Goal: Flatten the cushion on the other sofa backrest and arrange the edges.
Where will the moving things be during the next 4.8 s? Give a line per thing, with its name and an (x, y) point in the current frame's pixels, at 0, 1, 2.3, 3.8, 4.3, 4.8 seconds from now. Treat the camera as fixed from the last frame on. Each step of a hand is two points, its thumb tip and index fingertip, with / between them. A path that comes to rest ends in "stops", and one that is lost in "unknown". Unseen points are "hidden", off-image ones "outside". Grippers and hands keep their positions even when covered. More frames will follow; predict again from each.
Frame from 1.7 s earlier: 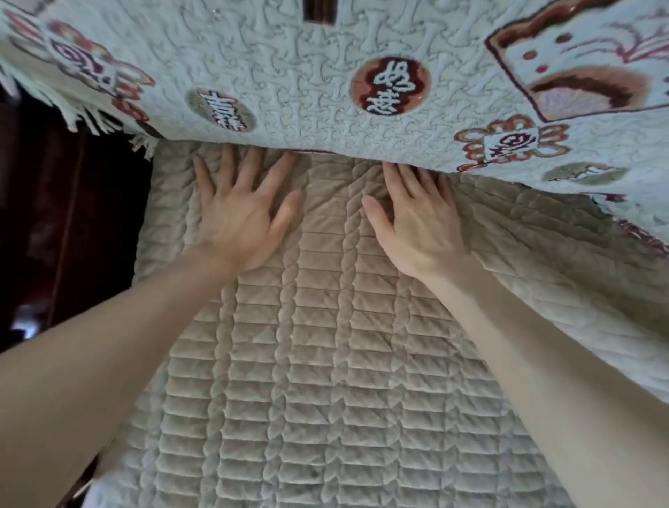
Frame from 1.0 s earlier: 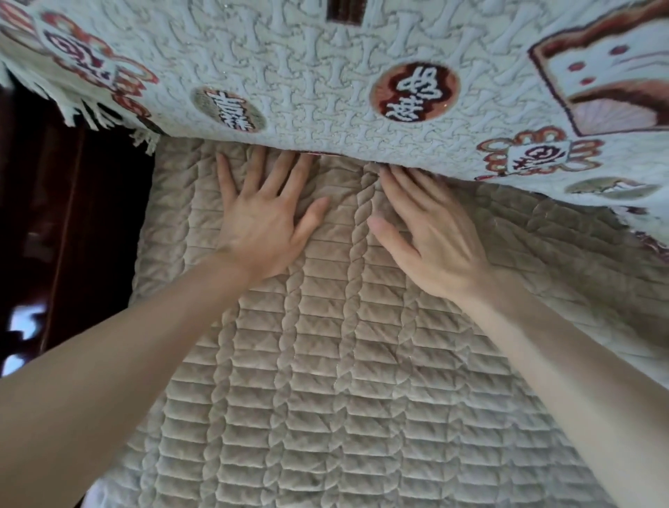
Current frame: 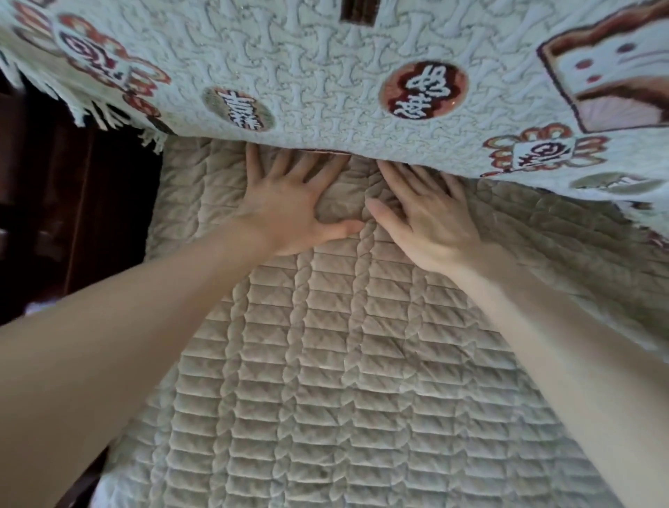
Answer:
beige quilted seat cover: (397, 335) (492, 352) (594, 378) (661, 379) outside outside
white patterned fringed backrest cover: (376, 84) (376, 84) outside outside outside outside
left hand: (360, 220)/(345, 140) (481, 249)/(450, 157) outside/(657, 213) outside outside outside
right hand: (370, 199)/(380, 150) (515, 249)/(522, 188) outside outside outside outside

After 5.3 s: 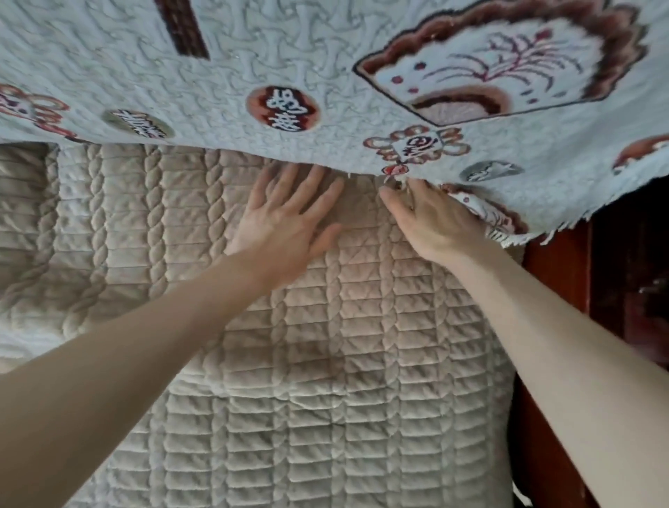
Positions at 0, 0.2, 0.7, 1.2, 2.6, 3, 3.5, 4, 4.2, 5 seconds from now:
beige quilted seat cover: (261, 335) (279, 332) (295, 336) (312, 337) (337, 325) (330, 325) (340, 322) (330, 329) (317, 331) (241, 346)
white patterned fringed backrest cover: (324, 89) (339, 84) (359, 85) (383, 90) (406, 83) (270, 63) stops
left hand: (342, 221)/(334, 176) (369, 192)/(357, 157) (397, 223)/(393, 179) (415, 218)/(405, 167) (452, 218)/(432, 168) (462, 199)/(422, 162) (469, 215)/(446, 162) (459, 239)/(439, 152) (449, 236)/(420, 151) (249, 217)/(212, 164)
right hand: (387, 189)/(399, 178) (398, 227)/(417, 175) (431, 206)/(443, 172) (452, 204)/(463, 185) (472, 187)/(492, 153) (470, 171)/(486, 148) (470, 183)/(520, 144) (471, 202)/(513, 163) (470, 183)/(502, 152) (335, 251)/(352, 199)

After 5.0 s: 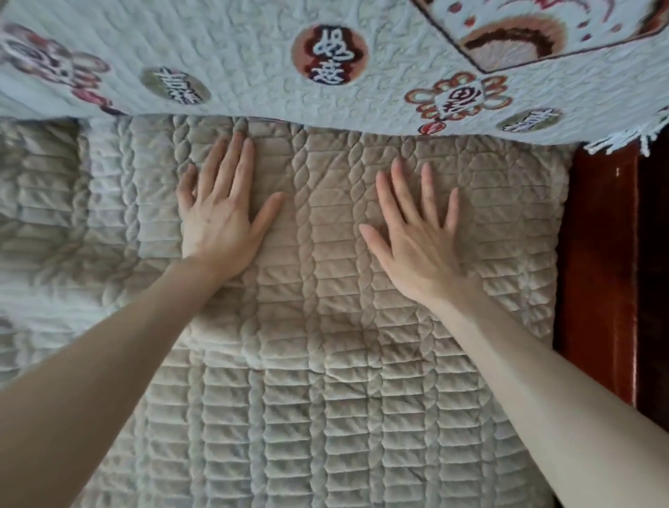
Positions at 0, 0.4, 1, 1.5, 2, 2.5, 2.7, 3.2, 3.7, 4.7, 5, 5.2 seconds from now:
beige quilted seat cover: (272, 319) (184, 314) (171, 308) (170, 302) (140, 304) (96, 304) (85, 305) (79, 301) (89, 299) (82, 297) (124, 295) (112, 291)
left hand: (278, 189)/(240, 136) (176, 184)/(149, 157) (176, 125)/(163, 125) (176, 180)/(145, 128) (74, 176)/(62, 147) (6, 155)/outside outside outside outside (19, 175)/(13, 138) (61, 152)/(49, 124) (66, 151)/(56, 125)
right hand: (364, 222)/(380, 170) (252, 195)/(267, 154) (278, 148)/(283, 150) (184, 163)/(201, 115) (127, 164)/(148, 118) (69, 167)/(75, 124) (68, 161)/(79, 142) (56, 164)/(74, 117) (44, 156)/(62, 109) (73, 155)/(96, 113) (123, 128)/(164, 127) (132, 159)/(147, 122)

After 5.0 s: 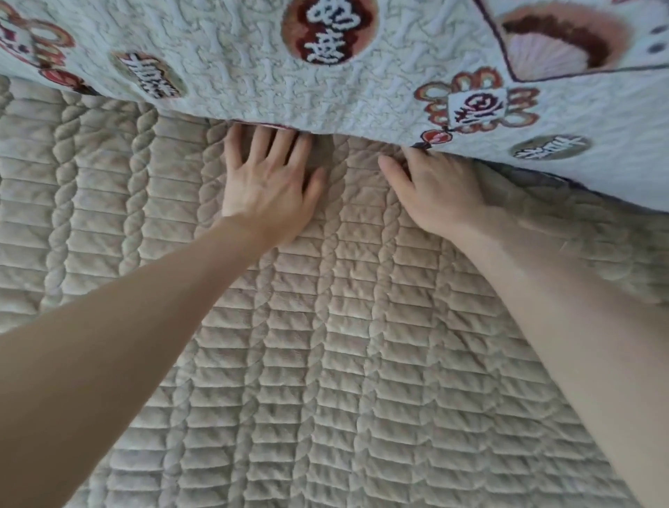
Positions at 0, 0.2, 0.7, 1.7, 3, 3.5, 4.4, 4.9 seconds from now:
beige quilted seat cover: (340, 319) (348, 318) (367, 324) (417, 328) (478, 356) (504, 370) (406, 343) (388, 338)
left hand: (317, 167)/(297, 133) (333, 170)/(317, 140) (387, 181)/(375, 139) (438, 187)/(414, 154) (531, 233)/(512, 191) (572, 261)/(551, 194) (443, 218)/(416, 147) (432, 192)/(390, 148)
right hand: (383, 154)/(397, 153) (404, 191)/(412, 153) (437, 188)/(441, 138) (522, 212)/(518, 162) (597, 247)/(614, 196) (605, 263)/(645, 212) (480, 217)/(518, 165) (464, 207)/(495, 156)

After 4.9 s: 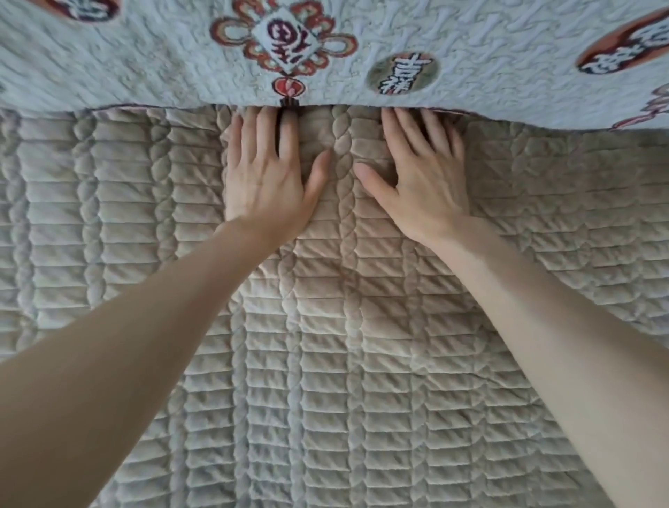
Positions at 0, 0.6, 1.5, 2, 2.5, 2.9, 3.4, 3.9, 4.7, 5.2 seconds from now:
beige quilted seat cover: (308, 309) (299, 300) (303, 329) (344, 357) (408, 346) (465, 338) (503, 290) (509, 275) (512, 273) (503, 276)
left hand: (322, 150)/(277, 112) (305, 147)/(261, 97) (372, 289)/(362, 233) (429, 342)/(404, 276) (510, 358)/(490, 299) (577, 333)/(555, 271) (627, 236)/(618, 177) (611, 235)/(605, 181) (599, 239)/(600, 186) (600, 240)/(598, 189)
right hand: (360, 160)/(388, 100) (334, 161)/(353, 94) (403, 270)/(431, 214) (468, 335)/(491, 284) (584, 334)/(615, 286) (645, 296)/outside (663, 192)/outside (640, 174)/outside (648, 159)/outside (646, 138)/(653, 114)

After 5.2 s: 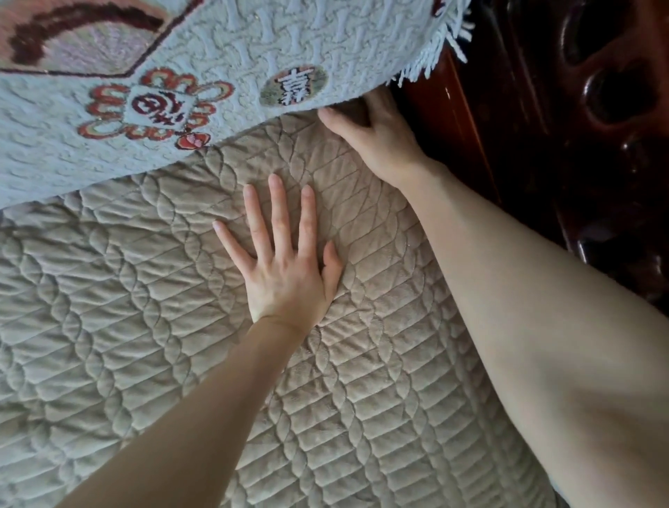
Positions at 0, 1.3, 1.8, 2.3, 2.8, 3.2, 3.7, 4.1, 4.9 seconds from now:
beige quilted seat cover: (225, 325) (250, 377) (274, 395) (223, 436) (125, 468) (44, 491) outside outside outside
left hand: (326, 236)/(300, 184) (399, 401)/(365, 337) (414, 456)/(388, 395) outside/(327, 439) (167, 474)/(122, 416) (21, 465)/outside outside outside outside
right hand: (320, 109)/(342, 70) (431, 339)/(459, 280) (457, 429)/(485, 370) (416, 475)/(460, 408) (254, 431)/(286, 350) (93, 426)/(110, 348) outside outside outside

